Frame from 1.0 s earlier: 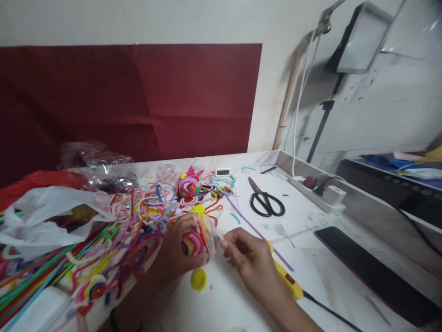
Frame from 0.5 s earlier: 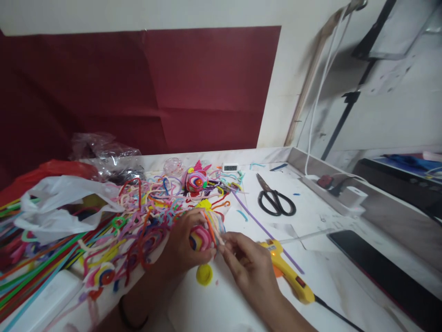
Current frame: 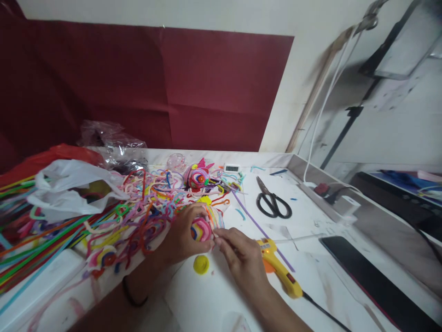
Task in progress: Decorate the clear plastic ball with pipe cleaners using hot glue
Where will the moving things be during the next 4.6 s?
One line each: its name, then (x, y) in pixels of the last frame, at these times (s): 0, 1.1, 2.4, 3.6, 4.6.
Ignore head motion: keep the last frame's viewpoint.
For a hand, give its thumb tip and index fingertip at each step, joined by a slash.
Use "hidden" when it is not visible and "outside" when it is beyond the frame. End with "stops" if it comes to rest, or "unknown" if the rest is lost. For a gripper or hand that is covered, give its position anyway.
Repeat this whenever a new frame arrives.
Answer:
short pale peach pipe cleaner: (213, 229) (215, 232) (219, 282) stops
left hand: (207, 239)/(206, 217) (208, 241)/(206, 217) (206, 242)/(205, 217) (203, 242)/(206, 220) (203, 248)/(211, 225)
right hand: (219, 240)/(211, 233) (220, 239)/(213, 233) (227, 267)/(226, 281) (217, 234)/(216, 231) (219, 244)/(215, 228)

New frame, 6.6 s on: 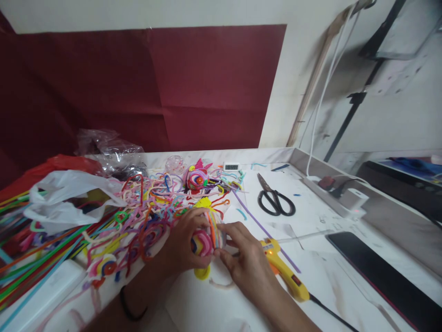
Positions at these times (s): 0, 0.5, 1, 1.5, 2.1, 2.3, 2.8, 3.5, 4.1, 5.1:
yellow hot glue gun: (274, 255) (274, 255) (269, 253) (276, 252) (273, 259) (268, 259) (260, 256) (256, 255) (256, 257) (253, 247)
right hand: (221, 247)/(214, 228) (233, 239)/(225, 224) (281, 273)/(277, 266) (288, 281)/(285, 282) (270, 278)/(268, 257) (263, 276)/(267, 254) (258, 272)/(257, 258) (257, 272)/(255, 258) (256, 274)/(255, 259) (250, 264)/(252, 251)

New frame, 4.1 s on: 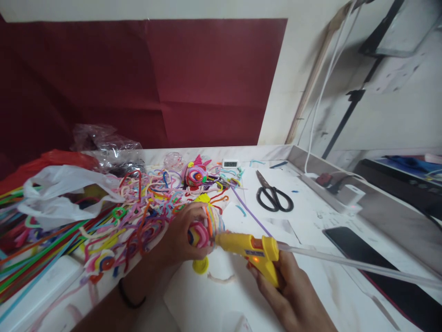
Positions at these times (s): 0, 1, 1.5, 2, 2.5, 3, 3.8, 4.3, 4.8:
yellow hot glue gun: (255, 251) (252, 241) (255, 248) (257, 255) (255, 252) (255, 252) (271, 236) (269, 242) (272, 246)
right hand: (254, 267)/(253, 254) (249, 257)/(250, 246) (253, 264)/(253, 251) (256, 273)/(254, 259) (255, 270)/(255, 259) (255, 273)/(255, 268) (267, 251)/(266, 244) (269, 242)/(266, 242) (216, 242)/(217, 237)

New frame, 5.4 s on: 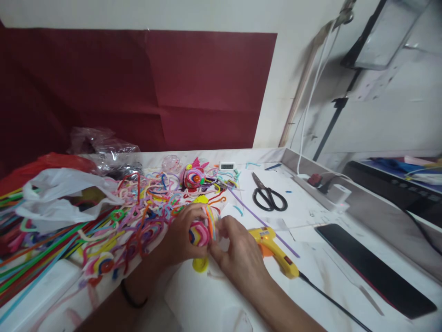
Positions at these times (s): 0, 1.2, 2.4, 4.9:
right hand: (216, 243)/(216, 235) (215, 240)/(204, 235) (214, 239)/(204, 232) (216, 235)/(208, 232)

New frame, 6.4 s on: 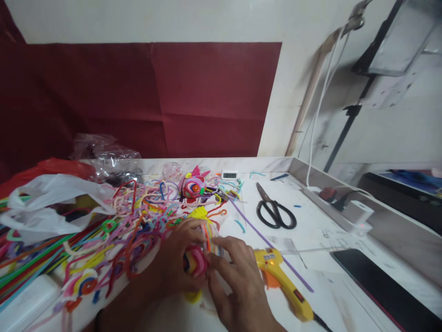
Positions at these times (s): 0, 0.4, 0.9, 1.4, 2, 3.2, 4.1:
right hand: (217, 267)/(204, 260) (217, 266)/(204, 259) (217, 265)/(204, 259) (217, 266)/(205, 260) (217, 266)/(205, 260) (217, 266)/(204, 252) (216, 266)/(208, 247)

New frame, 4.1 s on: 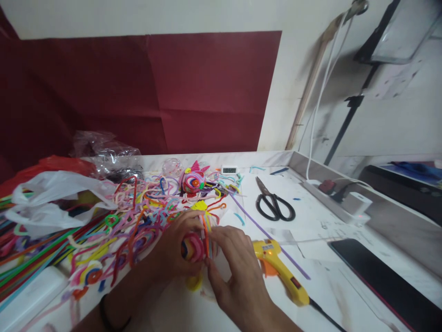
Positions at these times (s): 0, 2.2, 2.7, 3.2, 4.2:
plastic ball decorated with pipe cleaners: (198, 240) (195, 232) (197, 232) (183, 222) (159, 204)
left hand: (201, 257)/(204, 229) (178, 221)/(194, 220) unknown
right hand: (214, 256)/(206, 238) (210, 250)/(214, 219) (209, 250)/(217, 216) (228, 230)/(226, 219) (188, 246)/(192, 242)

